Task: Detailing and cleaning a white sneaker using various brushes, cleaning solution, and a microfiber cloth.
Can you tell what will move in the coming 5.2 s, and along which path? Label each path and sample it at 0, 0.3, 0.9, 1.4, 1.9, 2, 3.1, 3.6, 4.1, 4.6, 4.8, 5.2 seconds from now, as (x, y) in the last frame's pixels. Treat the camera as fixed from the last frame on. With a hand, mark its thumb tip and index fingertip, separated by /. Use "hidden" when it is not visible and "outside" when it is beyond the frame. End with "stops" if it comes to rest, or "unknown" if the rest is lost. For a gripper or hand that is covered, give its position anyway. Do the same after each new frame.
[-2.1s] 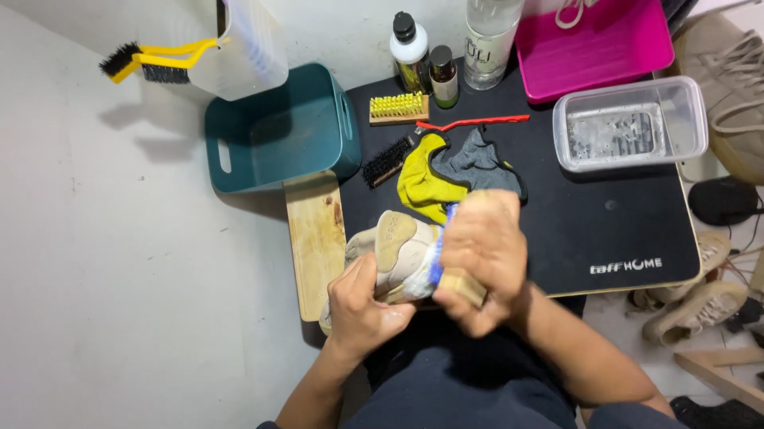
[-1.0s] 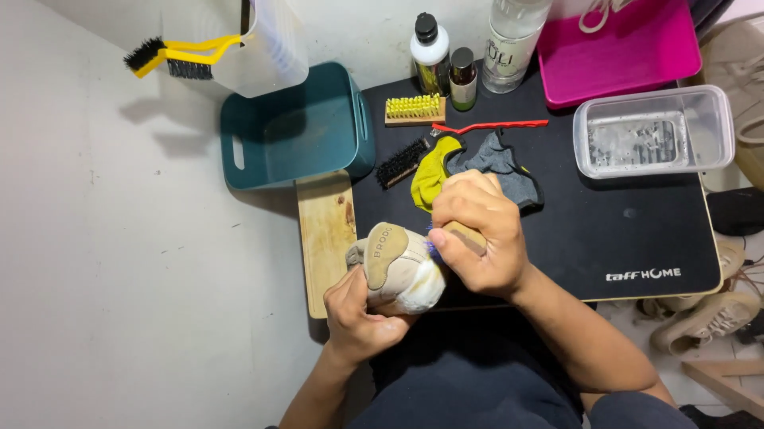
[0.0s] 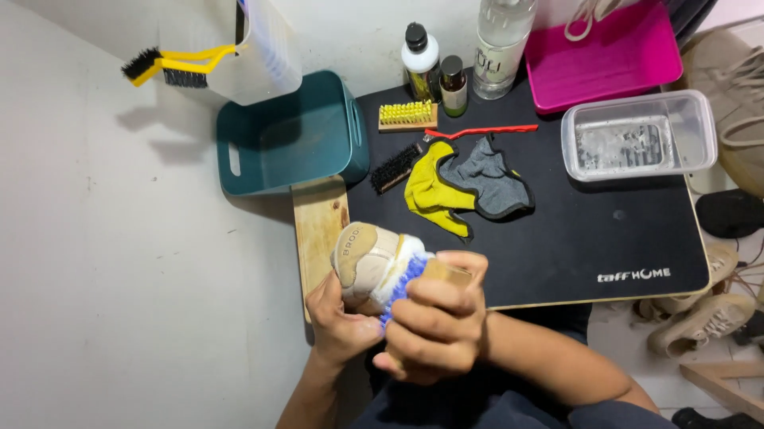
off-white BRODO sneaker: (375, 267) (364, 268) (360, 272) (351, 280) (332, 324) (330, 334) (388, 308) (386, 312) (396, 318) (389, 307) (387, 303) (387, 301)
wooden brush with blue bristles: (420, 292) (417, 282) (424, 230) (409, 239) (391, 306) (385, 317) (419, 355) (446, 313) (458, 305) (437, 347) (453, 302) (457, 286)
left hand: (369, 300)/(352, 289) (377, 301)/(350, 271) (390, 298)/(344, 288) (386, 311)/(335, 294) (360, 327)/(316, 309) (357, 330)/(318, 311) (383, 349)/(365, 337) (398, 339)/(368, 341) (405, 343)/(374, 341) (397, 331)/(370, 329) (394, 330)/(371, 320) (405, 324)/(369, 320)
right hand: (397, 349)/(404, 313) (393, 329)/(396, 301) (405, 251)/(404, 247) (412, 236)/(405, 248) (381, 331)/(375, 324) (375, 344)/(370, 327) (374, 422)/(401, 396) (403, 360)/(420, 345) (422, 327)/(436, 311) (398, 407)/(413, 378) (417, 360)/(428, 336) (421, 311)/(434, 301)

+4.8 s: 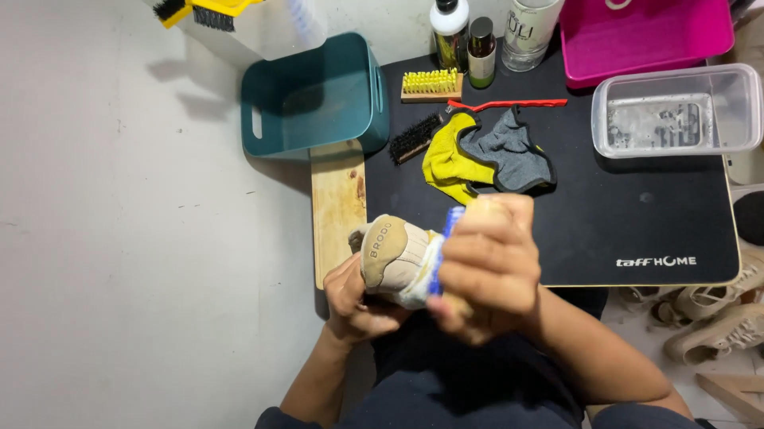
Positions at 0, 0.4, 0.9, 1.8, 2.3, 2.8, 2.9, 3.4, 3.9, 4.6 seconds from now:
off-white BRODO sneaker: (396, 262) (397, 260) (403, 242) (394, 222) (395, 227) (395, 219) (404, 217) (392, 223) (392, 235) (383, 261)
wooden brush with blue bristles: (463, 254) (469, 238) (470, 238) (442, 258) (467, 204) (468, 209) (430, 248) (462, 212) (458, 199) (444, 222)
left hand: (402, 289)/(380, 277) (413, 284)/(378, 277) (416, 279)/(381, 268) (397, 250)/(372, 252) (398, 259)/(380, 248) (403, 249)/(381, 252) (396, 244)/(380, 251) (410, 252)/(381, 238) (417, 260)/(361, 244) (403, 279)/(364, 285)
right hand: (422, 306)/(435, 287) (430, 259)/(444, 252) (418, 284)/(437, 268) (412, 283)/(426, 268) (432, 231)/(444, 220) (406, 256)/(426, 253) (391, 289)/(404, 287) (431, 232)/(437, 226) (443, 184)/(442, 203) (423, 203)/(428, 222)

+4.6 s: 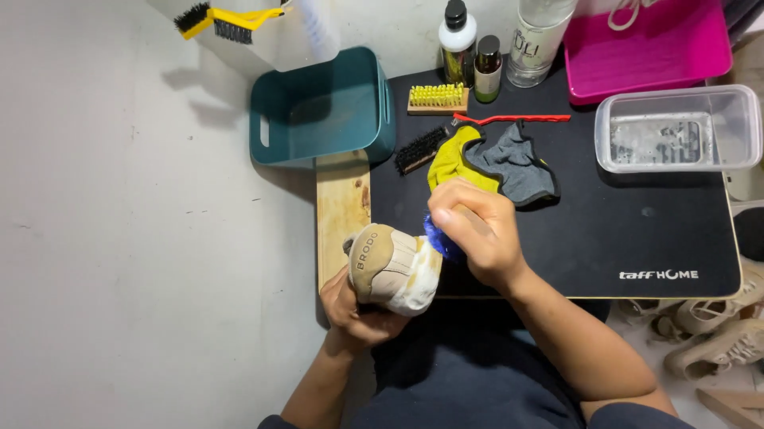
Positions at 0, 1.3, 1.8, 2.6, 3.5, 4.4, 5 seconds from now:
off-white BRODO sneaker: (392, 269) (381, 299) (387, 295) (392, 281) (386, 272) stops
wooden brush with blue bristles: (454, 231) (425, 358) (443, 347) (450, 254) (453, 252) stops
left hand: (411, 288)/(372, 293) (401, 334)/(366, 327) (404, 327)/(369, 317) (400, 300)/(364, 272) (404, 295)/(366, 296) (402, 293)/(364, 294) (409, 305)/(367, 287)
right hand: (434, 212)/(437, 231) (371, 397)/(405, 379) (392, 366)/(417, 363) (442, 238)/(438, 252) (448, 241)/(439, 252) (443, 260)/(438, 260) (435, 265)/(436, 262)

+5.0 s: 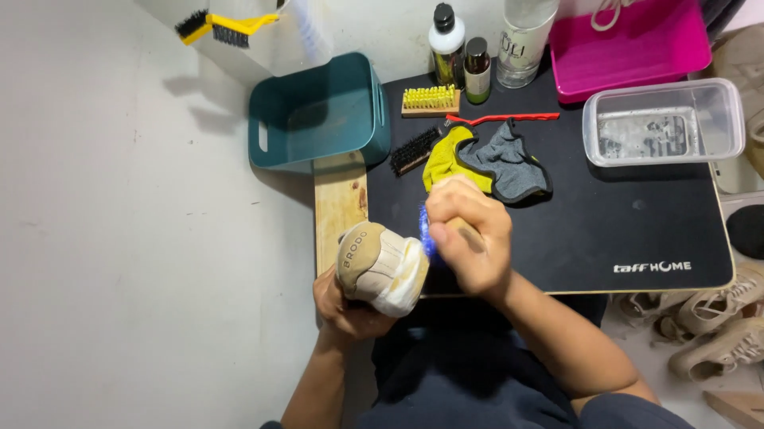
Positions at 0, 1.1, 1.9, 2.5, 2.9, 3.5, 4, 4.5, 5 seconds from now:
off-white BRODO sneaker: (380, 268) (410, 253) (400, 256) (406, 261) (385, 277) (356, 317) (383, 329) (388, 304) (414, 256)
wooden brush with blue bristles: (446, 232) (439, 292) (463, 227) (464, 235) (452, 256) (425, 302) (452, 334) (512, 223) (627, 232)
left hand: (406, 297)/(364, 281) (400, 280)/(387, 273) (414, 279)/(381, 279) (424, 288)/(384, 285) (403, 296)/(370, 297) (369, 330)/(350, 346) (402, 361)/(373, 334) (410, 325)/(375, 319) (429, 283)/(387, 273)
right hand: (427, 247)/(429, 247) (396, 324)/(407, 313) (438, 231)/(444, 236) (442, 219)/(447, 235) (439, 263)/(435, 266) (397, 340)/(402, 330) (407, 391)/(421, 371) (543, 224)/(527, 200) (606, 249)/(682, 227)

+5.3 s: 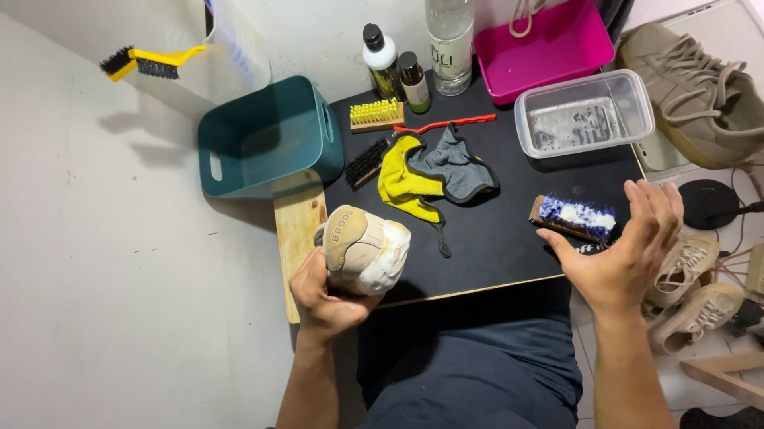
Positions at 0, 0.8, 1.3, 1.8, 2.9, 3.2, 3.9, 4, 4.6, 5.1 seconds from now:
off-white BRODO sneaker: (362, 251) (362, 255) (347, 253) (326, 241) (354, 218) (363, 225) (376, 234) (376, 234) (387, 232) (377, 231)
yellow and gray microfiber cloth: (437, 173) (450, 190) (412, 216) (401, 237) (427, 204) (442, 210) (432, 239) (434, 244) (495, 236) (448, 219)
left hand: (387, 279)/(335, 268) (378, 274)/(341, 277) (373, 265)/(344, 270) (377, 259)/(349, 264) (391, 242)/(362, 230) (408, 244)/(389, 224) (430, 242)/(421, 206) (432, 249)/(420, 208) (392, 274)/(375, 204) (382, 265)/(372, 213)
right hand: (542, 230)/(621, 192) (468, 179)/(457, 176) (409, 246)/(417, 238) (385, 267)/(396, 265) (395, 219)/(411, 193) (412, 226)/(423, 214) (403, 254)/(409, 253) (407, 260)/(415, 264) (499, 221)/(486, 239) (418, 225)/(423, 230)

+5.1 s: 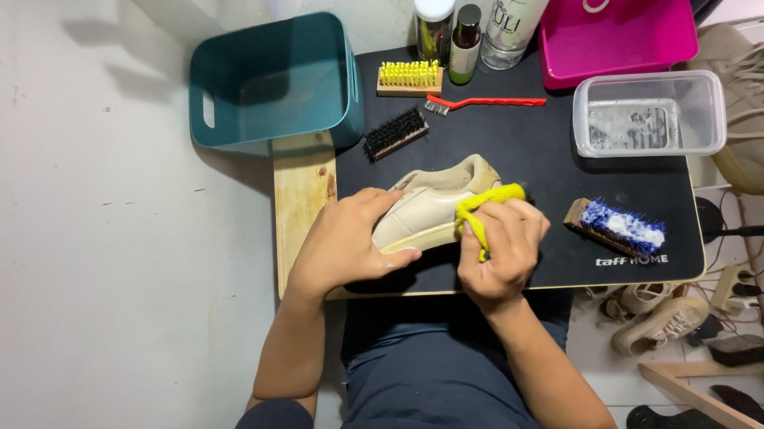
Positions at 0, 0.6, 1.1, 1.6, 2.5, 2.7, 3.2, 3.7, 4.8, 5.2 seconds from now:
off-white BRODO sneaker: (412, 217) (416, 221) (411, 216) (416, 210) (407, 218) (402, 216) (404, 217) (403, 232) (419, 258) (423, 255)
yellow and gray microfiber cloth: (485, 212) (461, 274) (491, 223) (433, 244) (516, 211) (494, 189) (512, 175) (499, 174) (478, 206) (480, 208)
left hand: (415, 258)/(406, 195) (414, 265)/(402, 194) (415, 274)/(397, 191) (421, 282)/(398, 192) (386, 278)/(384, 205) (386, 277)/(382, 207) (386, 277)/(379, 211) (379, 291)/(369, 228) (396, 299)/(384, 251) (411, 286)/(386, 251)
right hand: (466, 219)/(467, 224) (486, 256)/(467, 279) (497, 217)/(488, 215) (408, 245)/(413, 241) (548, 226)/(525, 187) (495, 192)/(491, 170) (511, 155)/(500, 161) (481, 149)/(486, 155) (482, 183)/(465, 190) (504, 199)/(477, 187)

